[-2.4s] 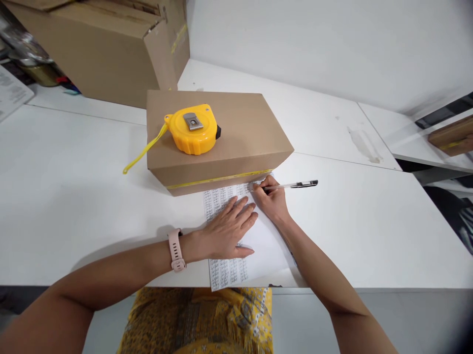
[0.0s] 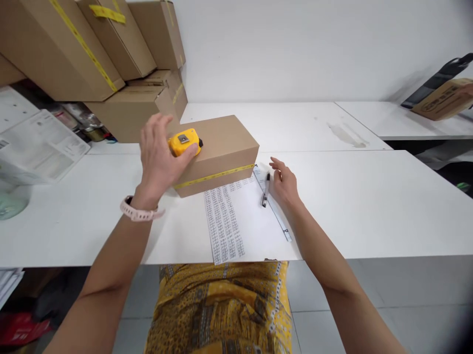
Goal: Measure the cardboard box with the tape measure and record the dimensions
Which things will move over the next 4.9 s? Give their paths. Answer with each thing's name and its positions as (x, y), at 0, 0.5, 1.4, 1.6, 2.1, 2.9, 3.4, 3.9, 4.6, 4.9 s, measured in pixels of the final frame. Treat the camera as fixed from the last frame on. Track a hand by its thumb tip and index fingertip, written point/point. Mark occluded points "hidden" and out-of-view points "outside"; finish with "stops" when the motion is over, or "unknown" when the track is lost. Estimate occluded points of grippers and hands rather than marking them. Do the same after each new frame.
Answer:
yellow tape measure: (185, 143) (181, 139) (191, 134) (178, 130) (141, 136) (146, 141) (138, 142) (210, 192) (232, 194) (179, 203)
left hand: (197, 147)/(174, 120) (190, 147)/(183, 133) (189, 124)/(185, 122) (165, 111)/(177, 126) (134, 121)/(146, 136) (136, 122)/(148, 146) (120, 125)/(137, 142) (191, 182)/(217, 187) (222, 179)/(235, 185) (179, 210)/(169, 184)
right hand: (276, 175)/(269, 159) (264, 175)/(259, 165) (197, 106)/(198, 123) (210, 98)/(210, 116) (245, 132)/(251, 132) (241, 131)/(246, 141) (249, 114)/(253, 126) (211, 113)/(216, 123) (213, 121)/(215, 126) (249, 98)/(245, 107)

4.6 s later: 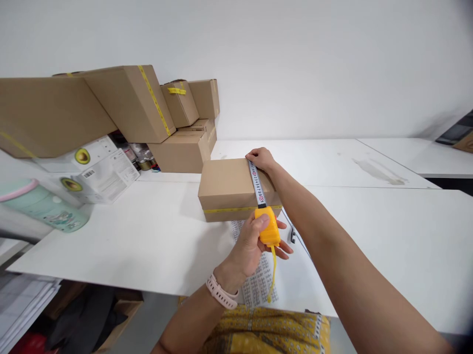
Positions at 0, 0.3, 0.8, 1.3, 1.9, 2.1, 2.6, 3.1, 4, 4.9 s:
cardboard box with yellow tape: (238, 189) (238, 189) (246, 188) (250, 180) (250, 181) (250, 181) (249, 182) (245, 190) (240, 184) (241, 183)
yellow tape measure: (268, 226) (214, 230) (192, 196) (252, 255) (266, 270) (275, 272) (263, 283) (188, 230) (208, 229) (224, 216)
left hand: (269, 213)/(275, 218) (226, 238)/(214, 212) (198, 194)/(193, 184) (262, 267)/(257, 238) (278, 277)/(272, 253) (290, 288)/(275, 254) (280, 311)/(268, 260) (191, 225)/(187, 216) (225, 242)/(210, 213) (239, 231)/(229, 195)
right hand: (247, 157)/(248, 161) (281, 142)/(276, 147) (278, 154)/(277, 160) (274, 148)/(275, 155) (272, 153)/(255, 151) (270, 153)/(256, 151) (275, 152)/(261, 147) (285, 168)/(285, 170) (290, 184)/(287, 182) (300, 208)/(303, 216)

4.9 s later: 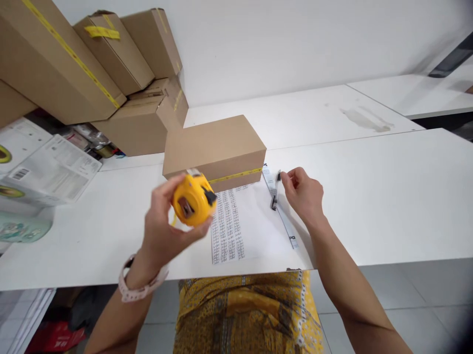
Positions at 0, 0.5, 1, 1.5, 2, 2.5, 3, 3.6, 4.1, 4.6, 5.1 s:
cardboard box with yellow tape: (215, 155) (215, 155) (215, 155) (215, 155) (215, 155) (215, 155) (215, 155) (215, 155) (215, 155) (210, 154) (208, 150)
yellow tape measure: (194, 200) (195, 146) (191, 145) stops
black and clear pen: (276, 191) (284, 184) (294, 178) (269, 180) (272, 172) (273, 173) (273, 174) (273, 173) (273, 174) (246, 171) (275, 172)
left hand: (209, 215)/(184, 176) (216, 164)/(215, 145) (263, 237)/(262, 203) (267, 239)/(264, 204) unknown
right hand: (281, 174)/(284, 182) (282, 183)/(277, 177) (303, 160)/(281, 175) (249, 186)/(253, 184) (254, 175)/(261, 184) (255, 179)/(262, 183) (254, 181)/(260, 184) (254, 181)/(261, 184) (252, 178)/(259, 183) (227, 181)/(233, 182) (254, 178)/(263, 182)

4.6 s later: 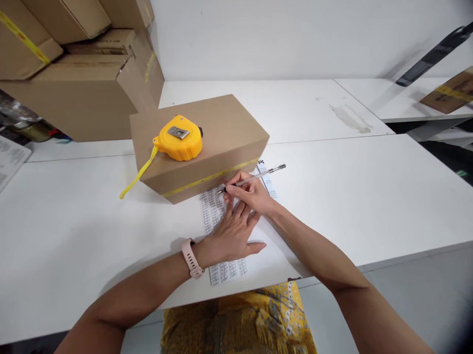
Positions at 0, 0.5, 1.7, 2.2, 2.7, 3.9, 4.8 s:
black and clear pen: (253, 178) (280, 176) (280, 176) (285, 175) (281, 176) (282, 174) (279, 170)
right hand: (227, 188)/(231, 187) (252, 180)/(262, 184) (253, 181)/(261, 185) (256, 179)/(264, 184) (254, 180)/(263, 185) (255, 180)/(264, 185) (255, 179)/(261, 181)

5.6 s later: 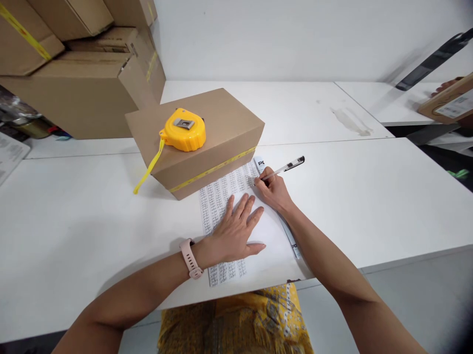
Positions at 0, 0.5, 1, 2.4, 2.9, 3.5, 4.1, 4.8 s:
cardboard box with yellow tape: (197, 142) (197, 142) (197, 142) (197, 142) (201, 147) (222, 155) (214, 157) (214, 157)
yellow tape measure: (185, 130) (185, 130) (185, 130) (185, 130) (185, 130) (185, 130) (188, 136) (169, 138)
black and clear pen: (280, 170) (280, 170) (281, 169) (275, 183) hidden hidden (294, 203) (294, 203)
right hand: (256, 180)/(262, 183) (256, 180)/(262, 182) (257, 180)/(263, 182) (284, 172)/(275, 156) (273, 121)/(246, 125) (294, 156)/(272, 144) (292, 142)/(287, 123) (215, 106)/(228, 126)

